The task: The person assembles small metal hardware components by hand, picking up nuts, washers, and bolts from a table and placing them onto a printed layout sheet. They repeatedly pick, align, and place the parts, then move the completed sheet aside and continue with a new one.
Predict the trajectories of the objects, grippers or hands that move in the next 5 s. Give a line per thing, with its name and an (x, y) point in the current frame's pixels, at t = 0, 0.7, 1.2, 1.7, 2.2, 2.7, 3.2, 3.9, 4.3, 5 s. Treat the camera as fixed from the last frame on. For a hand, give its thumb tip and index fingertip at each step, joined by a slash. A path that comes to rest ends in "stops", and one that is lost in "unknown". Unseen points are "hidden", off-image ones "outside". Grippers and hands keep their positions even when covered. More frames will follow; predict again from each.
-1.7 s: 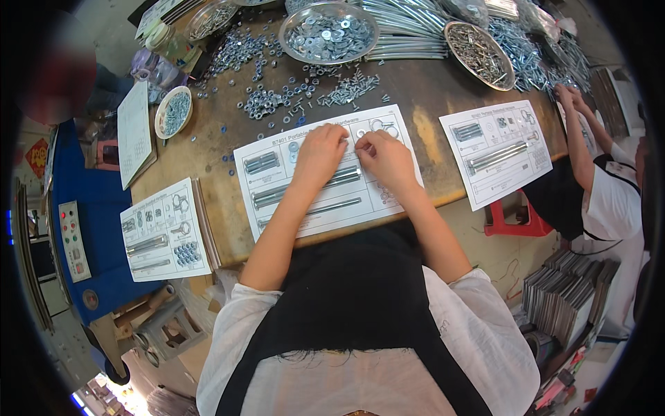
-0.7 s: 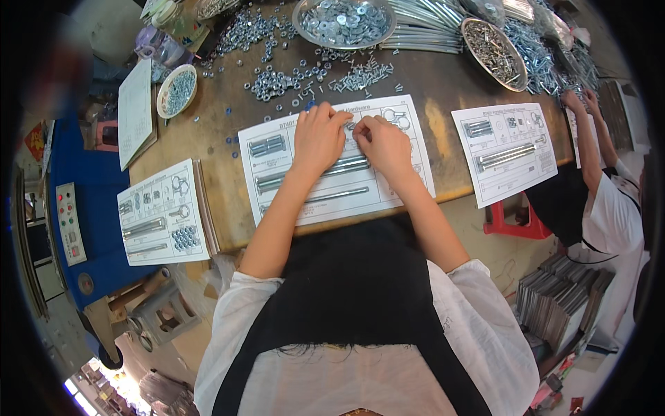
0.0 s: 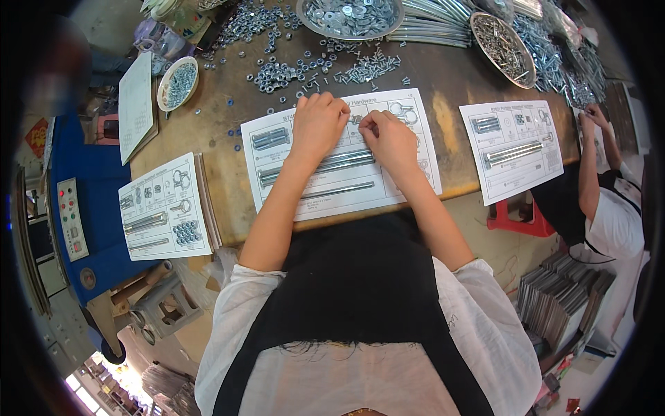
left hand: (345, 116)/(344, 112) (348, 126)/(349, 124) (345, 115)/(342, 113) (354, 119)/(351, 118) (352, 117)/(351, 117) (356, 132)/(349, 126) (350, 115)/(345, 112) (350, 113)/(351, 111) (350, 113)/(352, 112) (285, 92)/(284, 89)
right hand: (364, 131)/(366, 128) (365, 132)/(368, 130) (364, 130)/(367, 129) (364, 128)/(367, 126) (363, 129)/(367, 127) (366, 129)/(369, 126) (364, 126)/(367, 124) (364, 123)/(367, 119) (365, 127)/(370, 121) (308, 83)/(308, 77)

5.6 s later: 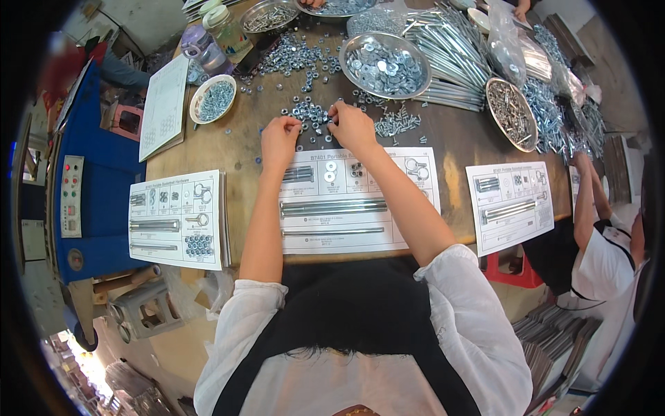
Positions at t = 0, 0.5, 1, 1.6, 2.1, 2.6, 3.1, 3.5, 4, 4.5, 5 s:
small bunch of lock nuts: (301, 126) (309, 127) (306, 135) (312, 135) (314, 130) (314, 131) (418, 227) (412, 229) (412, 230) (407, 231) (407, 231)
small bunch of lock nuts: (329, 119) (324, 121) (326, 132) (334, 130) (331, 128) (427, 170) (427, 228) stops
left hand: (302, 130)/(298, 125) (310, 134)/(306, 122) (307, 138)/(304, 132) (316, 136)/(309, 130) (316, 132)/(310, 124) (314, 135)/(317, 127) (411, 234)/(416, 225) (407, 236)/(410, 224) (406, 238)/(409, 225) (325, 115)/(324, 112) (329, 131)/(326, 123)
right hand: (329, 128)/(333, 116) (321, 125)/(331, 122) (325, 136)/(329, 133) (344, 132)/(335, 124) (335, 135)/(331, 128) (423, 178)/(425, 166) (428, 232)/(427, 222) (421, 234)/(425, 223) (424, 233)/(427, 222) (363, 127)/(359, 121) (347, 127)/(351, 115)

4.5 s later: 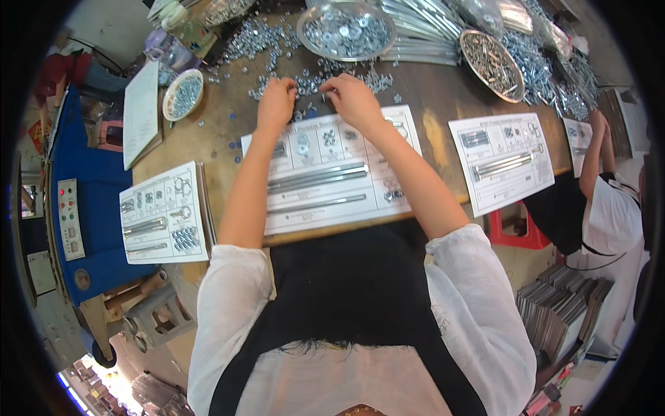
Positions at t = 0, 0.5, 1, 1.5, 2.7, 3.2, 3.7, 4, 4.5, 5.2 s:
small bunch of lock nuts: hidden (292, 101) (329, 131) (395, 182) hidden hidden (392, 189) stops
small bunch of lock nuts: hidden (315, 90) (374, 131) (406, 178) hidden hidden (410, 185) stops
small bunch of lock nuts: hidden hidden hidden hidden hidden (290, 101) (373, 162) (392, 175) (386, 182) (386, 182)
small bunch of lock nuts: hidden hidden hidden hidden hidden (321, 93) (391, 160) (398, 175) stops
left hand: (291, 92)/(290, 89) (297, 107)/(294, 100) (333, 139)/(332, 131) (381, 185)/(391, 176) (289, 99)/(286, 96) (294, 105)/(292, 97) (370, 167)/(371, 155) (384, 181)/(386, 172) (387, 176)/(392, 166) (327, 175)/(332, 167)
right hand: (328, 96)/(324, 91) (315, 99)/(317, 86) (377, 138)/(374, 127) (412, 176)/(408, 170) (312, 93)/(310, 86) (320, 97)/(319, 90) (398, 164)/(392, 153) (406, 175)/(401, 168) (368, 78)/(367, 77) (336, 91)/(341, 83)

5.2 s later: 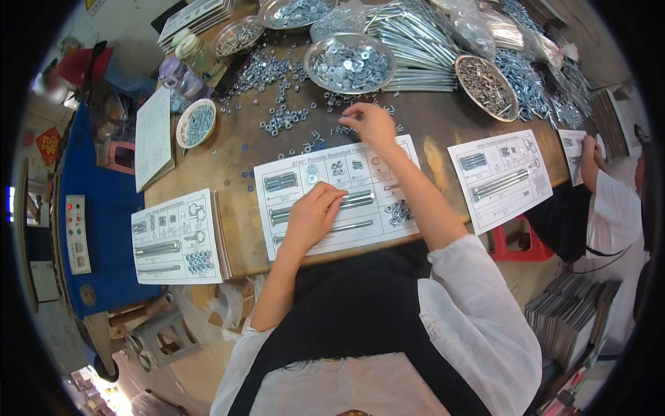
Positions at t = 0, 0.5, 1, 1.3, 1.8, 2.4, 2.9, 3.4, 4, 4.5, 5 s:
printed hardware layout sheet: (341, 199) (341, 199) (341, 199) (341, 199) (341, 199) (342, 195) (293, 196) (193, 228) (179, 240) (172, 246) (169, 240)
bunch of small screws: (357, 164) (357, 164) (357, 164) (357, 164) (357, 164) (365, 162) (325, 140) (198, 191) (186, 203) (193, 201) (193, 201)
single lock nut: (342, 119) (418, 200) (417, 201) (417, 201) (416, 202) hidden hidden hidden hidden hidden hidden
left hand: (338, 201)/(342, 193) (341, 196)/(346, 189) (392, 209)/(406, 184) (395, 208)/(409, 186) (269, 193)/(266, 185) (269, 221)/(271, 219) (215, 235)/(217, 231) (133, 246)/(142, 248) (126, 243)/(134, 245) (139, 233)/(137, 223) (166, 221)/(163, 210)
right hand: (345, 122)/(349, 114) (425, 203)/(420, 192) (428, 196)/(418, 183) (429, 198)/(419, 185) (430, 184)/(428, 169) (430, 175)/(425, 176) (406, 144)/(398, 145) (249, 199)/(246, 200) (217, 228)/(218, 228) (219, 227)/(220, 227) (270, 203)/(264, 203)

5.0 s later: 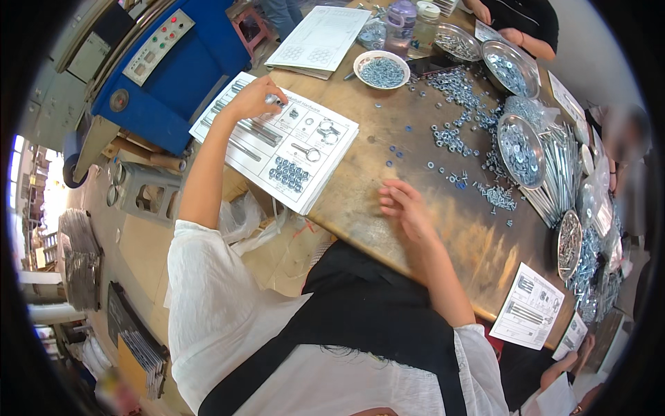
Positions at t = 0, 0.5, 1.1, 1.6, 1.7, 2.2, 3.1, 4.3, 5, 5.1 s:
printed hardware layout sheet: (528, 307) (521, 310) (501, 299) (454, 261) (455, 257) (441, 245) stops
long steel bolt: hidden hidden hidden hidden hidden hidden (532, 221) (414, 258) stops
left hand: (279, 112)/(285, 101) (322, 103)/(332, 92) (436, 237)/(439, 233) (404, 238)/(407, 227) (388, 228)/(391, 218) (364, 207)/(367, 202) (363, 197)/(365, 194) (369, 239)/(375, 229) (448, 143)/(447, 137) (447, 144)/(445, 137)
right hand: (394, 189)/(385, 183) (558, 298)/(558, 295) (550, 323)/(542, 315) (519, 298)/(514, 290) (512, 291)/(506, 284) (525, 242)/(523, 239) (535, 233)/(537, 232) (450, 283)/(453, 277) (466, 157)/(468, 148) (464, 158)/(466, 149)

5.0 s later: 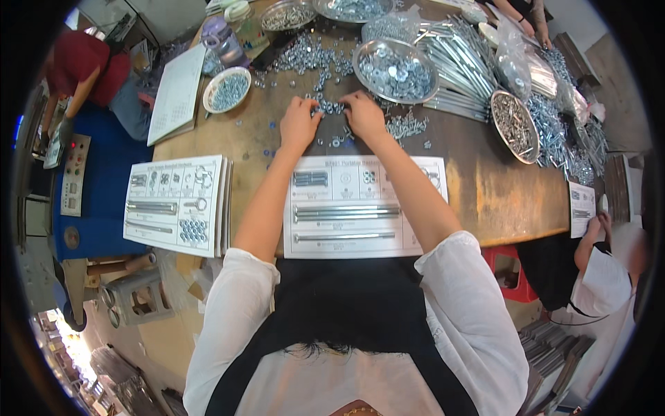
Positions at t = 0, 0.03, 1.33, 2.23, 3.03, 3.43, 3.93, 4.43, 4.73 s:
small bunch of lock nuts: hidden hidden (303, 139) (313, 140) (301, 133) (305, 135) (423, 233) (420, 234) (417, 239)
small bunch of lock nuts: hidden hidden (342, 128) (354, 121) (447, 221) (432, 234) stops
left hand: (319, 112)/(315, 107) (318, 113)/(313, 108) (303, 139)/(297, 139) (317, 143)/(319, 133) (302, 138)/(304, 127) (304, 139)/(308, 129) (414, 239)/(419, 231) (415, 243)/(418, 231) (364, 160)/(366, 148)
right hand: (346, 111)/(343, 102) (344, 114)/(341, 104) (342, 134)/(342, 127) (353, 127)/(352, 117) (442, 227)/(445, 216) (431, 240)/(430, 231) (432, 239)/(432, 229) (434, 238)/(433, 229) (432, 216)/(431, 205)

